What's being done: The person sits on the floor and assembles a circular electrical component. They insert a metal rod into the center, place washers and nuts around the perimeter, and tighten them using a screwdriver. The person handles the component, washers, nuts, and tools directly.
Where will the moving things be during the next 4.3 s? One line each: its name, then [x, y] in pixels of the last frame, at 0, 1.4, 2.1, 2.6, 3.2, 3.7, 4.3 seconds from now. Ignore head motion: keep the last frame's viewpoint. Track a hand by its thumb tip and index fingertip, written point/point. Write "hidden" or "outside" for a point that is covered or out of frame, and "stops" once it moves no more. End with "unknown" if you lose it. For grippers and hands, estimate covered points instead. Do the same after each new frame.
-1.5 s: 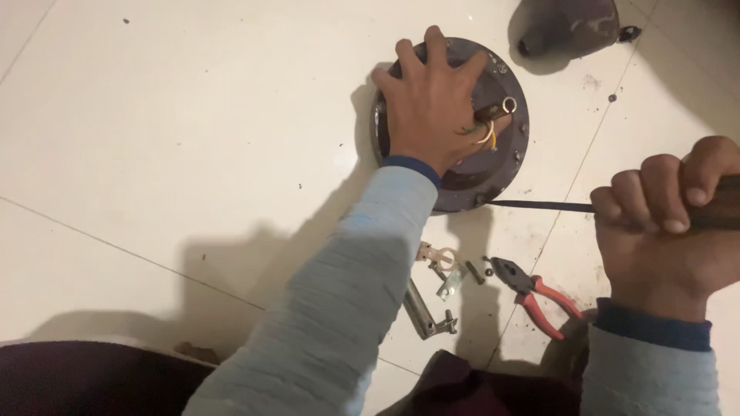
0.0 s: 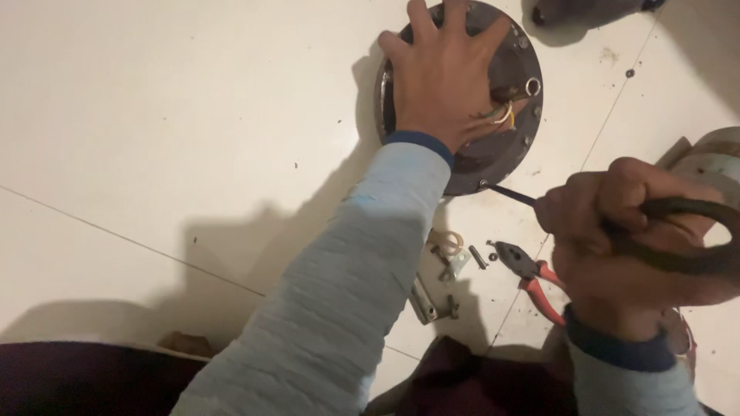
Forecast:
black loop-handled screwdriver: [601, 224] [615, 209] [591, 202] [601, 226] [621, 227] [606, 218] [613, 216]
left hand: [510, 103]/[495, 23] [501, 92]/[485, 33] [499, 94]/[492, 26] [492, 100]/[478, 33] [498, 93]/[478, 35] [495, 98]/[482, 32] [503, 95]/[488, 28]
right hand: outside/[644, 231] outside/[661, 224] [738, 165]/[627, 212] outside/[630, 249] outside/[654, 245] outside/[633, 224] outside/[645, 235]

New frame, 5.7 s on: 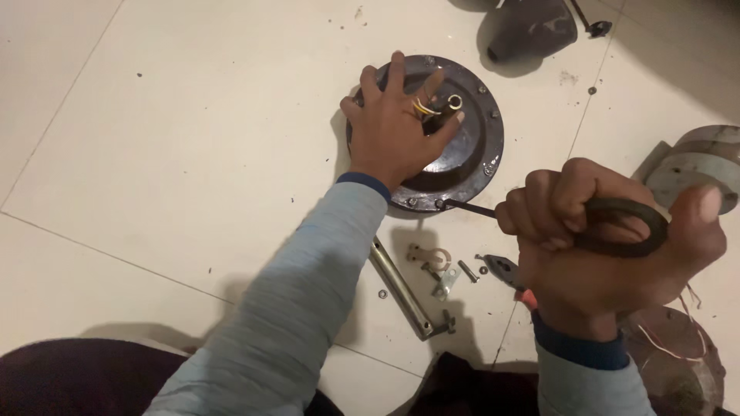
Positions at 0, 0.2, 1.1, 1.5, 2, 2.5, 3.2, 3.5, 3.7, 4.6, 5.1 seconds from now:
round dark fan motor housing: [427, 133] [427, 133] [432, 133] [436, 133] [443, 132] [440, 134] [439, 142] [437, 140] [435, 141] [439, 140] [442, 138]
black loop-handled screwdriver: [553, 221] [554, 222] [543, 224] [530, 227] [577, 221] [567, 221] [570, 247] [577, 250] [585, 245] [584, 218] [518, 263]
left hand: [456, 123]/[439, 77] [458, 123]/[442, 75] [463, 125]/[448, 74] [470, 130]/[455, 60] [479, 133]/[459, 63] [475, 130]/[447, 65] [475, 144]/[454, 72] [471, 138]/[441, 72] [469, 135]/[439, 77] [476, 142]/[455, 70] [483, 139]/[448, 68]
right hand: [704, 200]/[581, 244] [707, 192]/[586, 245] [642, 175]/[576, 233] [629, 194]/[551, 238] outside/[593, 239] [644, 176]/[557, 204] [691, 245]/[572, 270] [712, 285]/[575, 273] [725, 246]/[588, 268] outside/[598, 239] [679, 291]/[539, 275]

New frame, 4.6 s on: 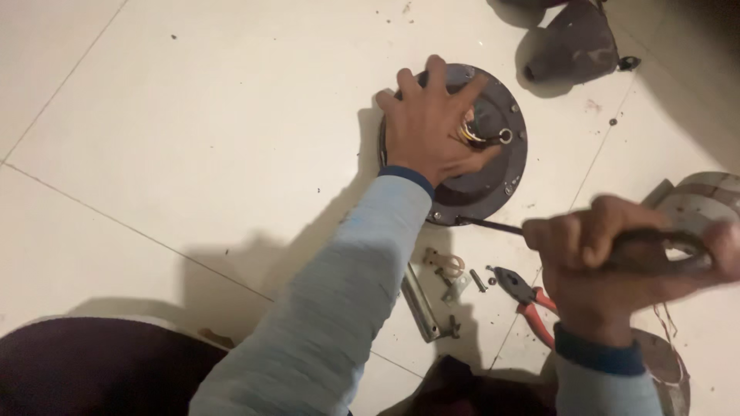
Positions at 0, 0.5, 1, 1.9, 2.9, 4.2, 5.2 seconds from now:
round dark fan motor housing: [453, 144] [457, 143] [455, 144] [458, 143] [455, 141] [448, 149] [434, 145]
black loop-handled screwdriver: [584, 242] [516, 275] [586, 264] [565, 259] [577, 253] [657, 242] [608, 249]
left hand: [489, 152]/[481, 78] [497, 150]/[474, 75] [491, 143]/[466, 77] [495, 143]/[471, 74] [495, 143]/[461, 75] [485, 148]/[470, 88] [465, 139]/[441, 78]
right hand: [732, 242]/[593, 262] [663, 321]/[534, 288] [721, 288]/[600, 292] [673, 246]/[596, 278] [711, 241]/[610, 233] outside/[703, 289] outside/[648, 269]

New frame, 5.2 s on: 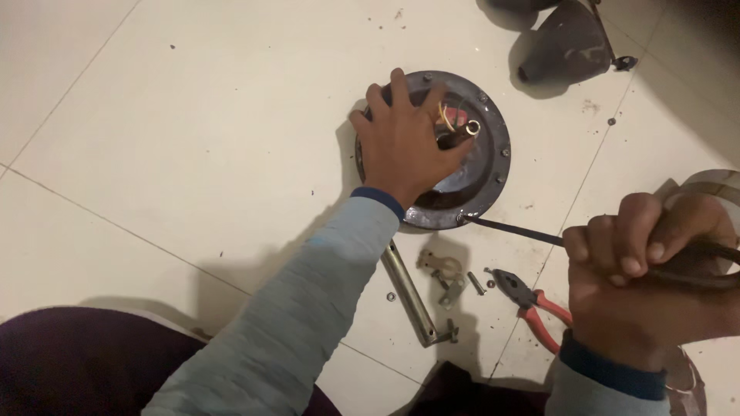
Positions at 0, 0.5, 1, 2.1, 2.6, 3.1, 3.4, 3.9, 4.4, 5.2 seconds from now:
round dark fan motor housing: [434, 150] [435, 150] [436, 150] [439, 153] [433, 161] [425, 161] [421, 161] stops
black loop-handled screwdriver: [613, 250] [607, 240] [600, 235] [571, 273] [607, 271] [622, 244] [619, 249] [594, 278] [567, 252] [557, 249]
left hand: [464, 144]/[439, 84] [467, 147]/[442, 84] [468, 150]/[444, 86] [474, 159]/[451, 90] [465, 150]/[422, 100] [458, 160]/[447, 106] [457, 161]/[446, 107] [457, 175]/[461, 122] [457, 179]/[463, 126] [452, 177]/[445, 112]
right hand: outside/[655, 269] outside/[643, 261] outside/[632, 245] [703, 320]/[580, 292] outside/[650, 316] outside/[677, 264] outside/[671, 280] outside/[629, 300] [699, 239]/[594, 270] [684, 251]/[594, 251]

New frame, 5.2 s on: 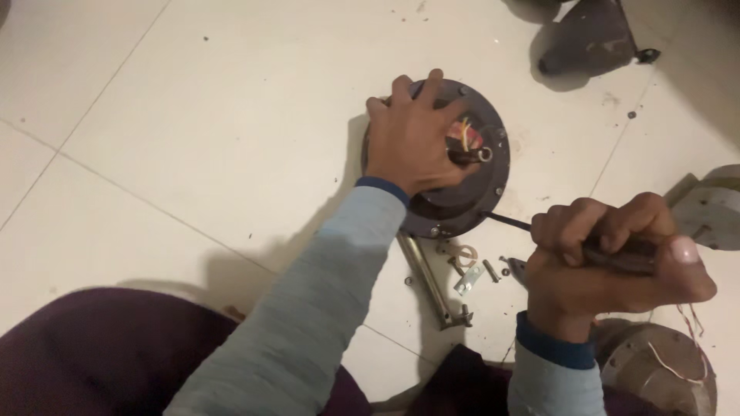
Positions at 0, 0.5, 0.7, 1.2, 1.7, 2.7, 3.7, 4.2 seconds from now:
round dark fan motor housing: [436, 158] [431, 169] [427, 169] [423, 164] stops
black loop-handled screwdriver: [572, 239] [633, 241] [632, 248] [620, 236] [631, 219] [611, 165] [621, 185] [614, 190]
left hand: [468, 169]/[462, 104] [463, 171]/[438, 109] [464, 172]/[458, 115] [450, 163]/[438, 108] [451, 161]/[431, 103] [455, 169]/[434, 104] [455, 165]/[431, 100] [454, 163]/[431, 101]
right hand: [700, 242]/[608, 242] outside/[676, 267] outside/[674, 277] outside/[668, 269] outside/[670, 253] outside/[641, 188] outside/[682, 210] [739, 204]/[643, 231]

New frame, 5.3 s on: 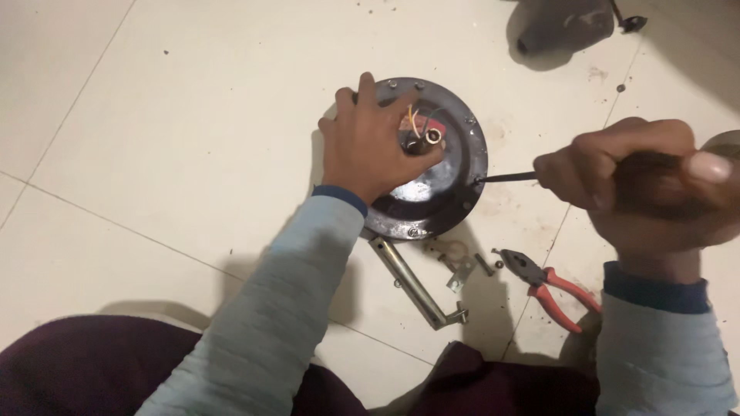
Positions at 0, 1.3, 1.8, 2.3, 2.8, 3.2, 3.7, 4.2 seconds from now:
black loop-handled screwdriver: [590, 177] [608, 192] [594, 192] [596, 194] [579, 194] [586, 201] [633, 181] [627, 174]
left hand: [434, 155]/[410, 98] [439, 158]/[415, 93] [431, 154]/[416, 98] [432, 156]/[416, 96] [439, 158]/[424, 92] [445, 159]/[423, 94] [441, 158]/[435, 102] [427, 153]/[400, 83]
right hand: [692, 158]/[617, 203] outside/[639, 213] [702, 180]/[613, 213] [693, 181]/[617, 218] [695, 173]/[600, 214] [722, 204]/[602, 222] outside/[649, 209] outside/[649, 207]

